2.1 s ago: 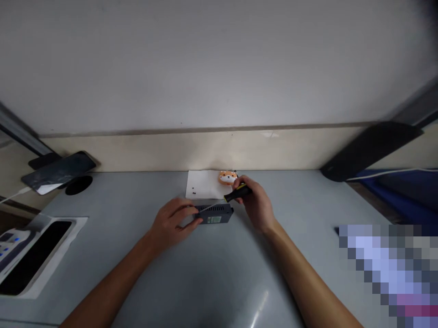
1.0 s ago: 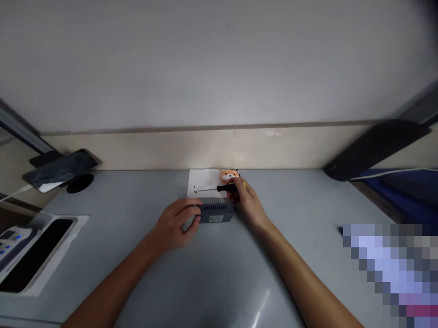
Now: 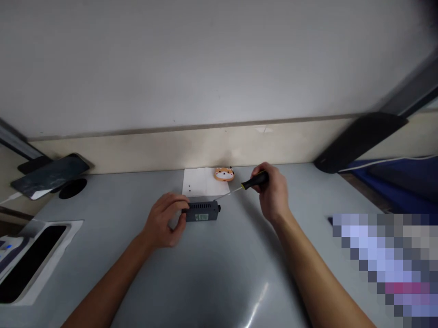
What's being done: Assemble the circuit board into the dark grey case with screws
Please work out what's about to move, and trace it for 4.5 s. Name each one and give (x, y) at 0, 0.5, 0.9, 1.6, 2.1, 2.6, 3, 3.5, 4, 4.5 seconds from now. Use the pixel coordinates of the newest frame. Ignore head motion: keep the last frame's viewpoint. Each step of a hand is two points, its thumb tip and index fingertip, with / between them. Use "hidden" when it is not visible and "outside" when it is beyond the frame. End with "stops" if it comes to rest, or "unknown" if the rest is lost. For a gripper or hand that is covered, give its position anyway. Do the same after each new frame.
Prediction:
black and yellow screwdriver: (249, 183) (251, 189) (250, 191) (230, 178) (211, 186) (229, 176) (231, 176) (234, 175) (232, 185) (228, 190)
dark grey vented case cover: (202, 210) (208, 210) (208, 210) (206, 210) (201, 208) (205, 215) (208, 219) (213, 217) (209, 211) (208, 211)
dark grey case base: (202, 217) (207, 217) hidden hidden (202, 216) (206, 216) (209, 219) (212, 213) hidden hidden
small black screw: (189, 186) (189, 186) (189, 186) (189, 186) (188, 185) (199, 176) (200, 176) (201, 174) (195, 197) (194, 204)
left hand: (184, 215)/(190, 211) (200, 213)/(210, 207) (204, 216)/(214, 209) (198, 218)/(212, 209) (188, 214)/(192, 207) (194, 207)/(196, 202) (200, 227)/(201, 200) (201, 226)/(205, 207) (193, 202)/(196, 217) (186, 205)/(195, 196)
right hand: (263, 163)/(255, 174) (262, 167)/(255, 182) (259, 170)/(252, 185) (239, 168)/(232, 177) (218, 182)/(213, 184) (248, 166)/(236, 173) (249, 165)/(236, 172) (255, 164)/(241, 170) (245, 174)/(237, 178) (240, 179)/(233, 183)

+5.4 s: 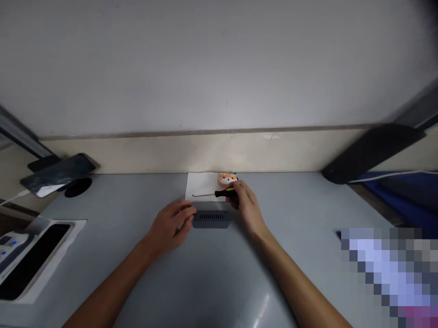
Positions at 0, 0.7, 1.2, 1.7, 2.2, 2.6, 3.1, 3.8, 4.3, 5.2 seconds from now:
black and yellow screwdriver: (222, 193) (219, 193) (219, 193) (249, 192) (248, 196) (249, 196) (252, 192) (257, 190) (259, 192) (237, 242)
dark grey vented case cover: (211, 219) (212, 220) (202, 218) (208, 220) (208, 219) (208, 219) (208, 220) (208, 223) (202, 222) (210, 221)
small black screw: (193, 195) (193, 195) (193, 195) (212, 207) (215, 211) hidden hidden hidden hidden hidden
left hand: (190, 216)/(198, 214) (199, 225)/(206, 217) (187, 221)/(197, 210) (201, 224)/(213, 219) (200, 222)/(212, 219) (201, 223)/(217, 214) (200, 223)/(215, 214) (201, 226)/(216, 218) (192, 220)/(196, 213) (202, 209)/(204, 208)
right hand: (235, 181)/(229, 189) (230, 184)/(223, 190) (229, 184)/(222, 190) (266, 176)/(255, 184) (262, 179)/(253, 188) (261, 180)/(253, 189) (267, 178)/(258, 185) (275, 177)/(264, 183) (277, 176)/(266, 184) (229, 238)/(242, 250)

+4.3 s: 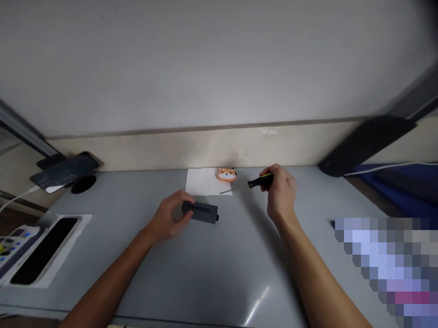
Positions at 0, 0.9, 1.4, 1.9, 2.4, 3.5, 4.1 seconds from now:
black and yellow screwdriver: (255, 183) (232, 227) (238, 225) (230, 218) (227, 225) (238, 212) (239, 213)
dark grey vented case cover: (201, 212) (209, 213) stops
left hand: (191, 211)/(195, 204) (201, 201)/(203, 200) (198, 200)/(201, 203) (196, 206)/(202, 197) stops
right hand: (271, 168)/(262, 175) (225, 224)/(235, 233) (229, 221)/(240, 230) (221, 211)/(224, 224) (219, 216)/(221, 228) (230, 204)/(239, 217) (230, 204)/(239, 218)

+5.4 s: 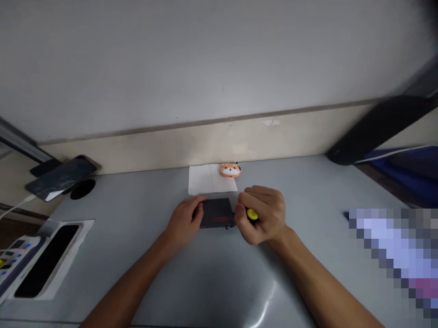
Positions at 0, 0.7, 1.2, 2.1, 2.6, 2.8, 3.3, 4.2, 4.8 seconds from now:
black and yellow screwdriver: (250, 215) (250, 217) (251, 213) (256, 217) (251, 216) (254, 216) (259, 205) (249, 203) (243, 205)
dark grey vented case cover: (216, 212) (217, 213) (217, 212) (216, 213) (216, 213) (216, 213) (216, 213) (208, 224) (208, 224)
left hand: (201, 206)/(209, 200) (202, 205)/(210, 200) (222, 233)/(225, 218) (200, 204)/(202, 205) (203, 175)/(202, 177) (207, 181)/(206, 181) (202, 193)/(203, 191) (201, 208)/(210, 201) (201, 203)/(210, 203)
right hand: (240, 205)/(252, 221) (239, 208)/(254, 225) (257, 192)/(258, 211) (271, 203)/(264, 218) (262, 201)/(258, 215) (268, 200)/(261, 215) (273, 190)/(264, 205) (256, 185)/(255, 200) (250, 189)/(250, 204)

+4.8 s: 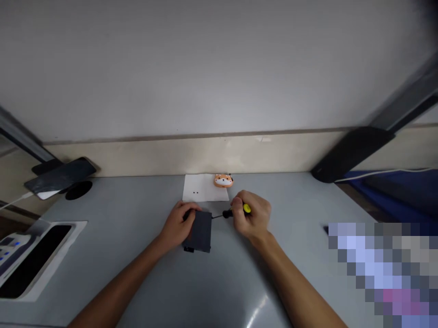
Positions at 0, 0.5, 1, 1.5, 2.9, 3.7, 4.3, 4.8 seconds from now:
black and yellow screwdriver: (230, 213) (224, 226) (230, 223) (239, 201) (238, 199) (256, 205) (244, 215) (235, 220)
dark grey vented case cover: (198, 231) (200, 231) (200, 233) (215, 239) (215, 237) (216, 236) (218, 231) (221, 229)
left hand: (193, 210)/(201, 211) (199, 218)/(205, 213) (199, 219)/(204, 213) (204, 222)/(207, 212) (191, 195)/(193, 195) (210, 259)/(228, 230) (212, 251)/(225, 226) (218, 252)/(224, 216)
right hand: (237, 199)/(236, 212) (224, 207)/(233, 221) (232, 202)/(238, 217) (252, 186)/(245, 196) (250, 184)/(244, 193) (257, 185)/(258, 197) (245, 194)/(251, 209) (240, 200)/(238, 216)

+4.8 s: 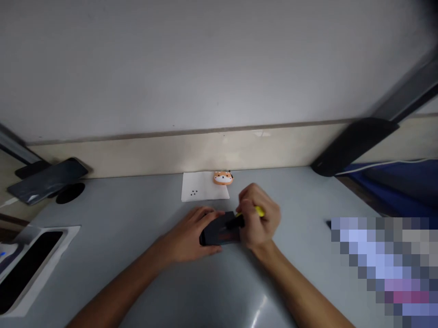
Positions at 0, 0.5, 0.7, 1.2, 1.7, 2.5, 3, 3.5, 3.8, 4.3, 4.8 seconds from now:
black and yellow screwdriver: (239, 220) (228, 221) (237, 214) (230, 218) (250, 209) (245, 214) (235, 219) (217, 227) (236, 213) (250, 209) (258, 202)
dark grey vented case cover: (223, 230) (222, 230) (228, 226) (227, 226) (244, 223) stops
dark grey case base: hidden hidden (203, 233) (201, 230) (208, 234) (210, 230) (210, 230) (210, 230) (210, 230) (211, 229) (212, 227)
green circuit board: hidden hidden hidden (202, 225) (211, 225) (210, 220) (199, 201) (205, 266) (232, 275) (226, 264) (226, 264)
left hand: (220, 252)/(225, 215) (217, 264)/(222, 212) (213, 257)/(220, 210) (209, 242)/(217, 211) (203, 230)/(216, 213) (215, 234)/(212, 204) (198, 213)/(198, 190) (206, 291)/(210, 260) (237, 304)/(239, 274) (215, 228)/(215, 211) (211, 220)/(208, 222)
right hand: (244, 199)/(242, 216) (233, 202)/(235, 216) (243, 192)/(242, 207) (237, 199)/(238, 213) (249, 190)/(255, 202) (245, 195)/(251, 207) (242, 198)/(241, 215) (221, 210)/(222, 225) (249, 192)/(243, 209) (269, 188)/(258, 203) (277, 184)/(266, 199)

